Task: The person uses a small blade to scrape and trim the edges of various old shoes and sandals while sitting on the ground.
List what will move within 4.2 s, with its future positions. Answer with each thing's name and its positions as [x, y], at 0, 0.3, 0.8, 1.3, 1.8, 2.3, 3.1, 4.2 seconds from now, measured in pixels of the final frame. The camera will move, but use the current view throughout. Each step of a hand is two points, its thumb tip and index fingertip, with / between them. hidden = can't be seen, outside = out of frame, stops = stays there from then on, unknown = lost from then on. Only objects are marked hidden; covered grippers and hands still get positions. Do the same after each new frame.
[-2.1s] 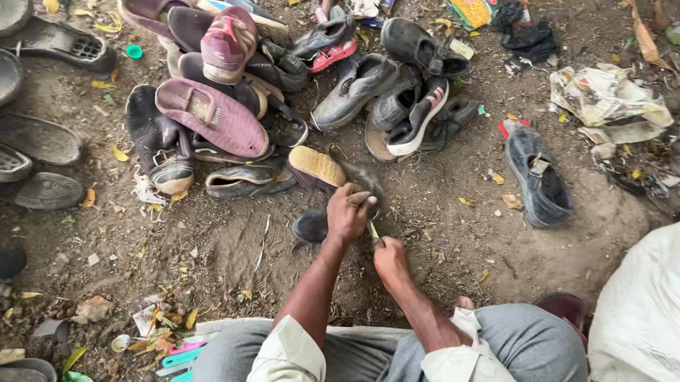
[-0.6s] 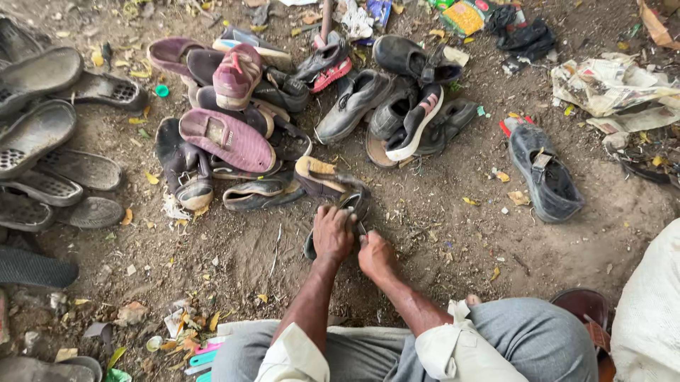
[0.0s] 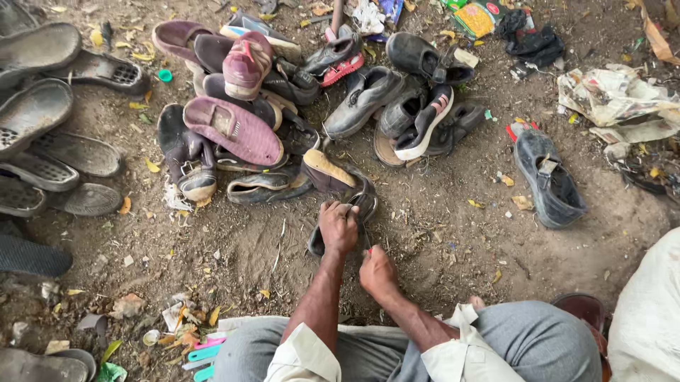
small red-handled knife: [367, 243] [366, 239] [365, 240] [364, 240] [352, 267] hidden hidden [380, 254]
black shoe with waffle-pattern sole: [339, 224] [340, 226] [339, 227] [346, 210] [343, 203] [337, 209] [354, 238] [327, 243]
left hand: [355, 205]/[352, 207] [354, 209]/[352, 211] [343, 201]/[340, 202] [364, 227]/[351, 217] [363, 211]/[354, 205] [351, 199]/[346, 203] [367, 253]/[384, 234] [353, 216]/[343, 220]
right hand: [367, 250]/[367, 256] [366, 251]/[366, 252] [360, 275]/[362, 276] [368, 245]/[371, 252] [358, 275]/[357, 285] [356, 285]/[350, 289] [377, 259]/[388, 263] [383, 255]/[387, 265]

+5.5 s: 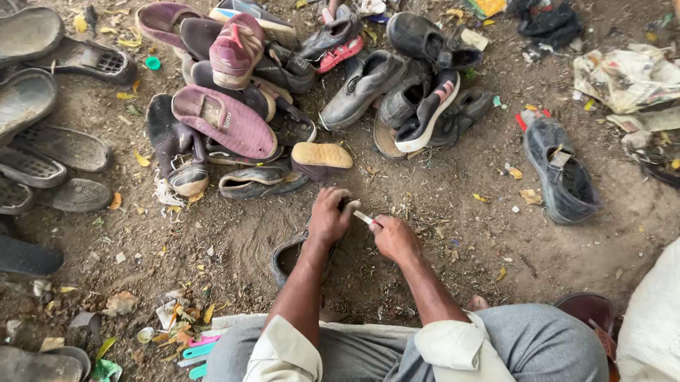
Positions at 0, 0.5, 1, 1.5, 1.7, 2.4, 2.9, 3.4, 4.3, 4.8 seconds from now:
small red-handled knife: [365, 219] [364, 223] [365, 246] [362, 255] [355, 246] [353, 259] [356, 295] [394, 239] [356, 239] [358, 222]
black shoe with waffle-pattern sole: [314, 233] [314, 237] [317, 239] [321, 240] [322, 237] [322, 244] [325, 243] [339, 248] [313, 256] [296, 250]
black shoe upper: hidden hidden hidden hidden hidden hidden hidden [310, 222] [291, 275] [272, 260]
left hand: [358, 203]/[351, 197] [351, 200]/[347, 199] [348, 198]/[346, 200] [350, 198]/[345, 203] [350, 198]/[345, 202] [347, 201]/[345, 202] [347, 199]/[346, 199] [326, 191]/[317, 208] [349, 245]/[334, 227] [268, 222]/[263, 221]
right hand: [375, 229]/[377, 234] [373, 231]/[378, 243] [374, 250]/[372, 260] [365, 261]/[366, 272] [362, 262]/[365, 271] [360, 270]/[362, 280] [354, 299]/[357, 301] [405, 254]/[410, 268] [364, 248]/[366, 260] [366, 236]/[365, 241]

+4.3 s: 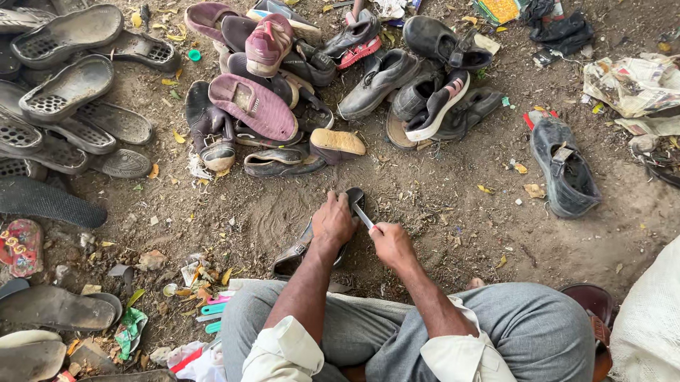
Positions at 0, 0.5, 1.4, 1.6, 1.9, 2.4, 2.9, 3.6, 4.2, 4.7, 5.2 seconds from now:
small red-handled knife: [365, 220] [368, 203] [335, 224] [339, 223] [390, 220] [365, 240] [365, 242] [356, 245] [425, 206] [415, 205] [401, 213]
black shoe with waffle-pattern sole: [324, 228] [309, 217] [309, 217] [309, 217] [309, 216] hidden hidden hidden [36, 90] stops
black shoe upper: [303, 246] [287, 229] hidden hidden hidden hidden hidden hidden hidden hidden hidden
dusty grey lace-up shoe: [378, 84] [378, 84] [378, 84] [378, 84] [378, 84] [378, 84] [378, 84] [388, 63] [375, 168] [370, 191] [378, 193]
left hand: [358, 223]/[345, 205] [285, 194]/[281, 193] [125, 275]/[99, 274] [113, 287]/[72, 269] [292, 228]/[300, 204] [191, 178]/[190, 171] [319, 161]/[320, 145] [371, 88]/[364, 89] [402, 199]/[387, 195] [350, 201]/[350, 181] [347, 200]/[348, 194]
right hand: [372, 228]/[374, 239] [375, 217]/[373, 222] [348, 233]/[349, 239] [350, 234]/[351, 237] [406, 235]/[400, 233] [384, 245]/[386, 257] [379, 251]/[385, 258] [385, 257]/[381, 261] [437, 222]/[438, 224] [430, 220]/[430, 224] [421, 226]/[419, 229]

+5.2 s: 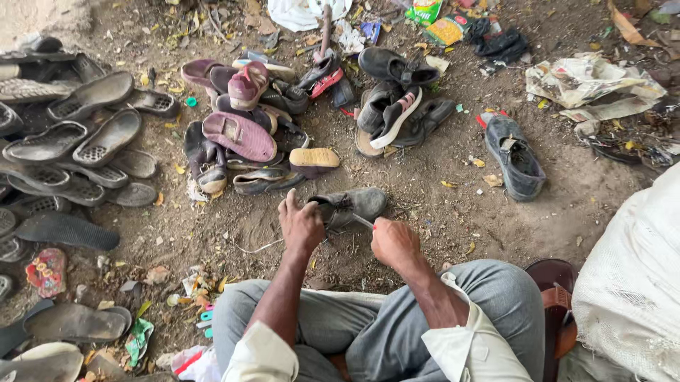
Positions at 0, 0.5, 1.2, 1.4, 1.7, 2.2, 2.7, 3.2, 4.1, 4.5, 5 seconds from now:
small red-handled knife: [364, 222] [360, 224] [356, 224] [355, 223] [355, 221] [339, 230] [342, 229] [343, 220] [354, 234] [352, 232] [362, 245]
dusty grey lace-up shoe: [346, 208] [343, 214] [330, 221] [301, 234] [300, 237] [300, 223] [300, 223] [345, 201] [352, 197] [359, 204] [360, 203]
thin brown insole: hidden hidden [293, 230] [253, 243] [267, 238] [185, 196] hidden hidden hidden hidden hidden
left hand: [316, 217]/[317, 211] [325, 219]/[316, 219] [266, 219]/[265, 224] [224, 238]/[226, 237] [259, 233]/[259, 232] [151, 212]/[153, 209] [232, 246]/[239, 223] [331, 229]/[323, 225] [332, 226]/[333, 225] [339, 228]/[338, 227] [340, 227]/[337, 228]
right hand: [384, 232]/[383, 235] [374, 235]/[374, 242] [374, 234]/[373, 244] [368, 241]/[370, 249] [366, 233]/[367, 240] [357, 240]/[359, 238] [359, 237]/[359, 244] [356, 227]/[359, 234] [361, 251]/[366, 255] [357, 244]/[361, 247] [362, 250]/[361, 252]

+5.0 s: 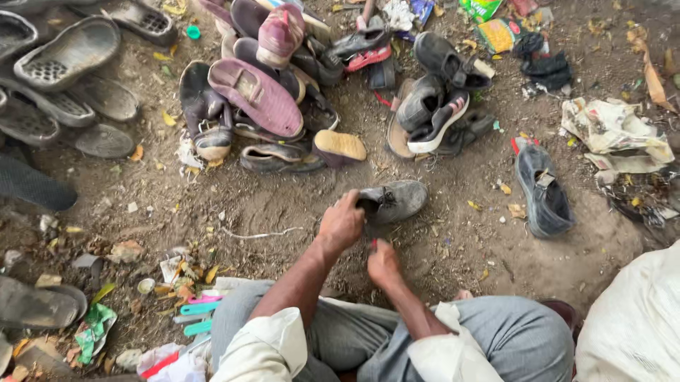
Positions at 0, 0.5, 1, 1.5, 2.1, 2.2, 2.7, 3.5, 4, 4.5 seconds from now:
small red-handled knife: [374, 242] [361, 251] hidden hidden [368, 247] [365, 257] [364, 253] [363, 245] hidden hidden
dusty grey lace-up shoe: [390, 202] [390, 202] [371, 189] [374, 180] [375, 184] [373, 190] [377, 183] [379, 183] [336, 212] [322, 223]
left hand: [363, 224]/[358, 223] [364, 221]/[361, 218] [374, 233]/[368, 229] [391, 223]/[387, 217] [394, 223]/[389, 216] [395, 223]/[390, 216] [397, 220]/[393, 216] [376, 229]/[377, 226] [384, 234]/[373, 232] [379, 220]/[376, 214]
right hand: [374, 248]/[371, 249] [365, 256]/[358, 257] [374, 248]/[372, 254] [374, 249]/[369, 258] [365, 258]/[360, 269] [366, 261]/[361, 271] [362, 249]/[355, 258] [360, 255]/[352, 263] [385, 242]/[377, 250] [380, 229]/[377, 234]

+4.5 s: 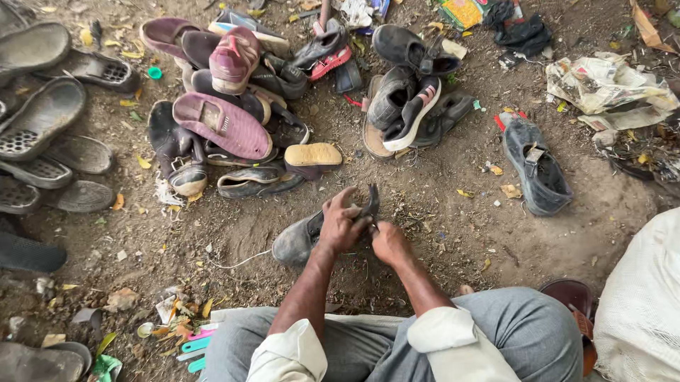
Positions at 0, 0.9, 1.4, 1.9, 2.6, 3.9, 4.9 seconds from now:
small red-handled knife: hidden hidden [359, 239] [358, 236] [364, 244] [359, 246] [362, 259]
dusty grey lace-up shoe: [313, 235] [316, 234] [326, 233] [326, 231] [334, 228] [337, 216] [333, 223]
left hand: [369, 223]/[366, 217] [365, 208]/[360, 203] [343, 188]/[342, 192] [361, 231]/[352, 223] [352, 213]/[348, 214] [357, 215]/[337, 202] [335, 200]/[324, 209]
right hand: [374, 230]/[373, 235] [366, 250]/[365, 248] [363, 254]/[362, 252] [361, 241]/[358, 240] [367, 249]/[369, 255] [362, 249]/[366, 256] [361, 259]/[361, 261]

